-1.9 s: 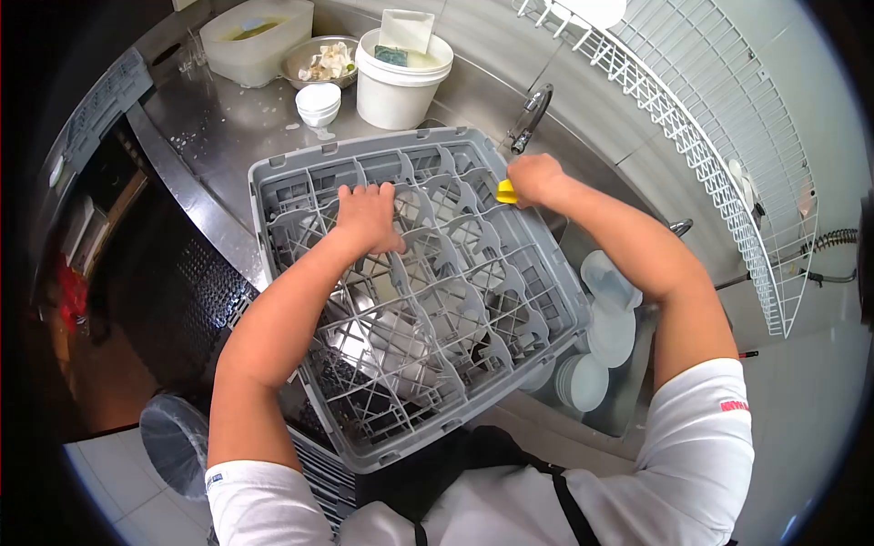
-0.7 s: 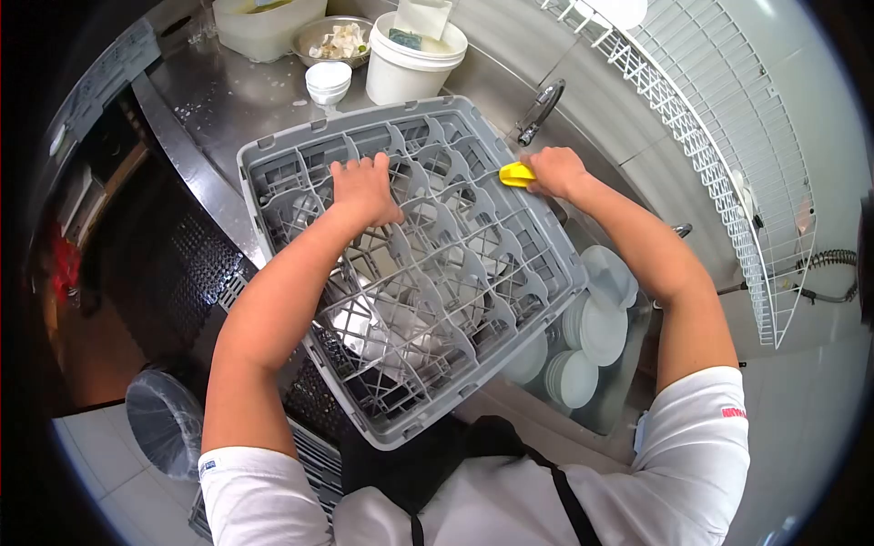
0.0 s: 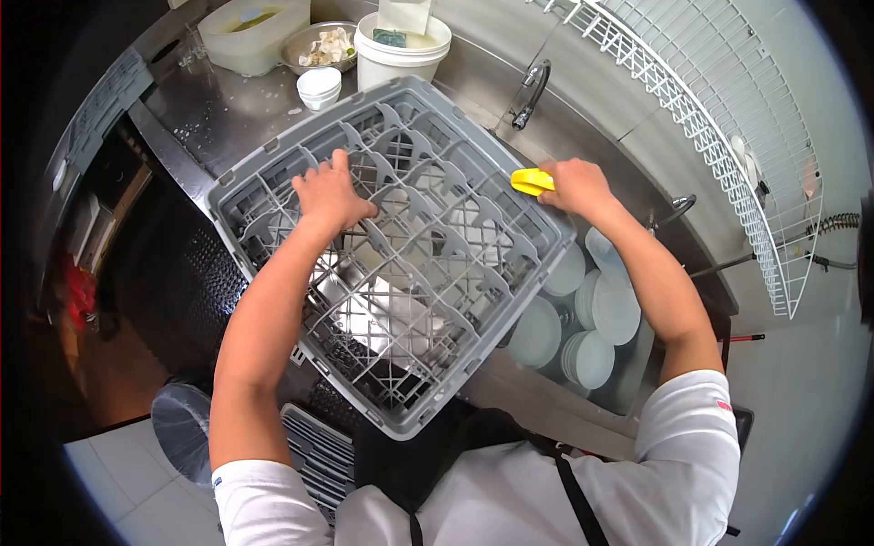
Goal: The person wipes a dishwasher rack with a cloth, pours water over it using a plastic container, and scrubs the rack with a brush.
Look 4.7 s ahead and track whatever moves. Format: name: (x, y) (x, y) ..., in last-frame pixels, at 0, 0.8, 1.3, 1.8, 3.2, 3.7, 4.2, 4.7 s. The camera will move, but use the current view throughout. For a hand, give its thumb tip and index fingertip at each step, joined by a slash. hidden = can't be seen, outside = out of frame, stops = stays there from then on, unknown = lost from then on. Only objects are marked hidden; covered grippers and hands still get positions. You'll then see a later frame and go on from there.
gray compartment dishwasher rack: (396, 248) (376, 249) (353, 260) (353, 260) (384, 245) (406, 257) (403, 258) (397, 255)
yellow scrub brush: (534, 180) (556, 279) (543, 292) (548, 302) (555, 259) (565, 257) (550, 194) (496, 143)
left hand: (368, 213)/(338, 164) (333, 252)/(292, 196) (300, 486)/(338, 466) unknown
right hand: (540, 199)/(543, 172) (547, 285)/(568, 271) (540, 299)/(561, 285) (554, 310)/(571, 294) (523, 276)/(553, 273) (548, 283)/(569, 268) (541, 203)/(564, 203) (509, 149)/(503, 134)

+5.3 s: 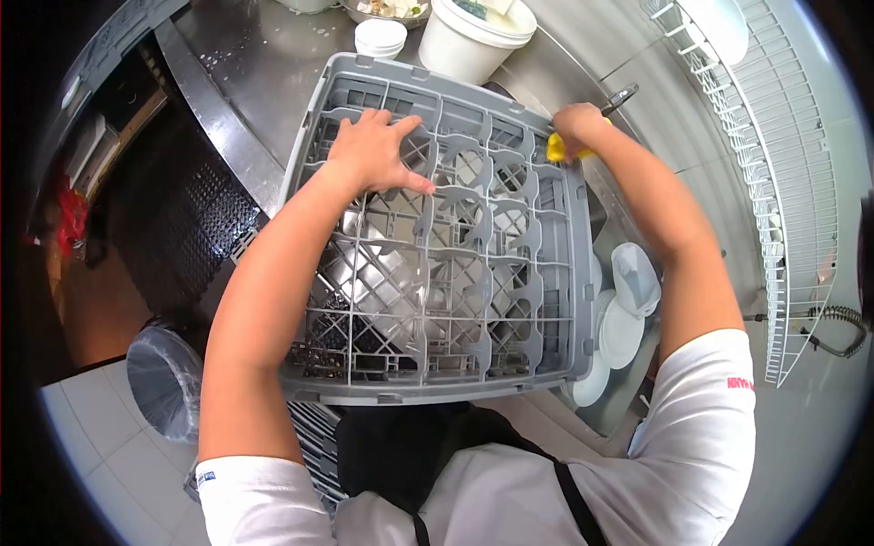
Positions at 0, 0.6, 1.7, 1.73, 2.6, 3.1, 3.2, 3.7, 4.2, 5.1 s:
yellow scrub brush: (561, 145) (567, 130) (550, 144) (560, 137) (560, 137) (554, 141) (564, 130) (599, 132) (515, 105) (529, 117)
left hand: (427, 193)/(414, 119) (423, 197)/(419, 118) (407, 190)/(424, 123) (407, 190)/(423, 123) (401, 187)/(422, 122) (400, 187)/(423, 122) (397, 187)/(419, 121) (398, 188)/(422, 122) (401, 189)/(425, 123) (404, 188)/(431, 123)
right hand: (572, 156)/(570, 138) (571, 149)/(566, 135) (565, 149)/(566, 142) (555, 151)/(557, 146) (575, 145)/(577, 139) (568, 147)/(570, 141) (551, 150)/(553, 149) (600, 147)/(611, 136) (516, 119)/(532, 111) (534, 132)/(541, 128)

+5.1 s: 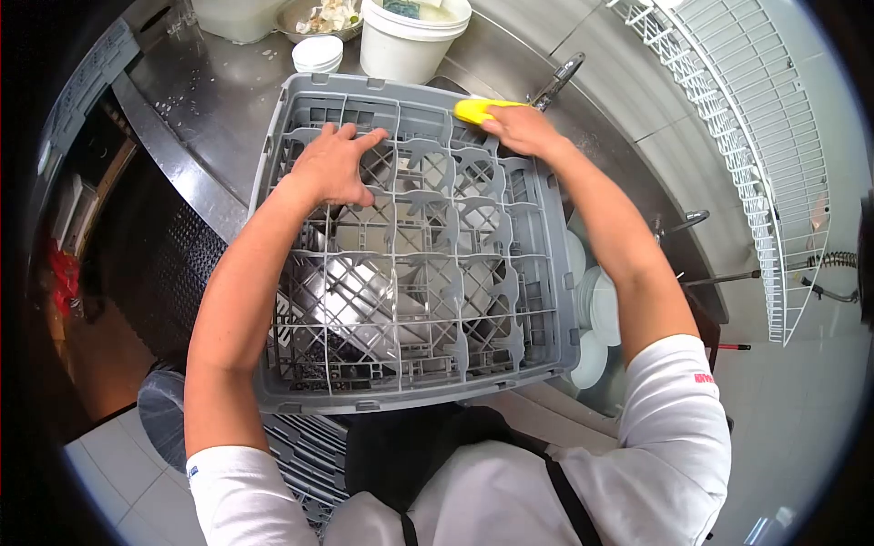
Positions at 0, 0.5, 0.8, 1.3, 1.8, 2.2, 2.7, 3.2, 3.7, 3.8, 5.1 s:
gray compartment dishwasher rack: (412, 246) (409, 245) (408, 244) (408, 241) (408, 244) (410, 246) (412, 248) (440, 234) (468, 251) (470, 240) (467, 212)
yellow scrub brush: (483, 111) (482, 116) (490, 113) (452, 100) (480, 107) (526, 117) (542, 113) (576, 160) (607, 191) (605, 180) (536, 116)
left hand: (363, 199)/(382, 131) (362, 201)/(383, 133) (361, 202)/(382, 133) (361, 203)/(381, 134) (361, 204)/(380, 135) (357, 202)/(376, 134) (361, 200)/(372, 130) (403, 197)/(381, 125) (489, 192)/(426, 139) (475, 183)/(427, 146) (466, 169)/(436, 147)
right hand: (489, 124)/(497, 120) (489, 123)/(498, 118) (491, 120)/(499, 117) (460, 111)/(471, 109) (483, 119)/(490, 112) (517, 126)/(524, 123) (540, 119)/(551, 121) (566, 168)/(577, 178) (582, 201)/(594, 204) (581, 192)/(594, 193) (533, 116)/(538, 117)

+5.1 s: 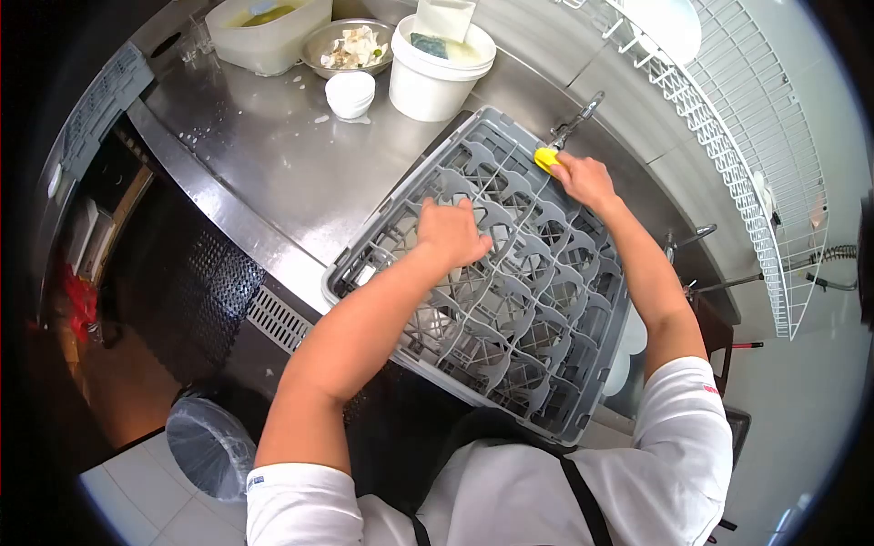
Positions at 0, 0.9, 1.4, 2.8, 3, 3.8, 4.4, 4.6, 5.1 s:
gray compartment dishwasher rack: (489, 277) (485, 277) (493, 263) (484, 244) (483, 243) (491, 246) (489, 250) (493, 246) (497, 249)
yellow scrub brush: (549, 160) (537, 153) (550, 154) (579, 169) (524, 133) (580, 165) (523, 136) (602, 167) (613, 193)
left hand: (485, 239)/(456, 215) (479, 237)/(454, 215) (475, 234)/(450, 217) (445, 223)/(419, 207) (448, 220)/(420, 204) (442, 223)/(417, 208) (443, 222)/(417, 209) (445, 219)/(417, 204) (440, 221)/(408, 199)
right hand: (545, 162)/(551, 158) (542, 158)/(547, 155) (553, 167)/(559, 160) (579, 171)/(578, 163) (538, 147)/(540, 141) (575, 171)/(575, 161) (527, 145)/(526, 135) (591, 177)/(594, 170) (604, 202)/(614, 198)

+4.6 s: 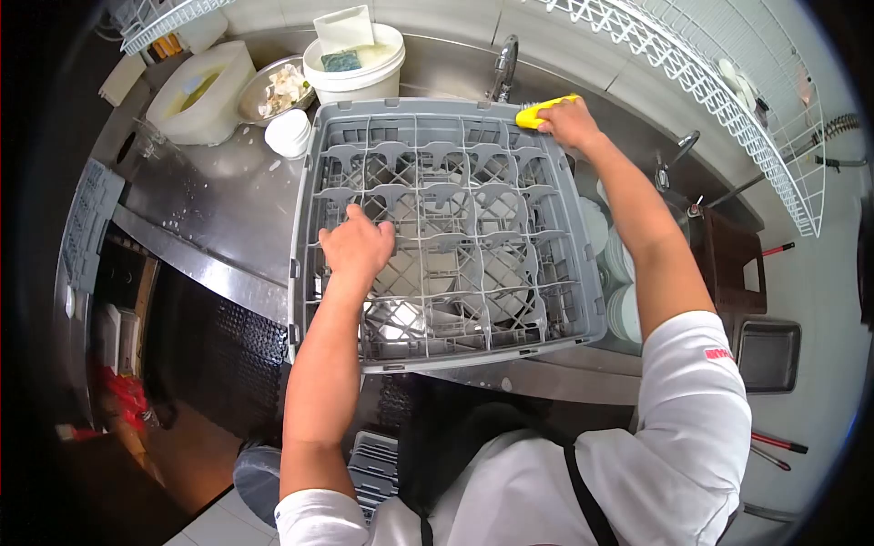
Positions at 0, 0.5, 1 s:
yellow scrub brush: (544, 112) (563, 135) (572, 172)
right hand: (535, 126)/(537, 118) (555, 148)/(568, 140) (558, 191)/(574, 178)

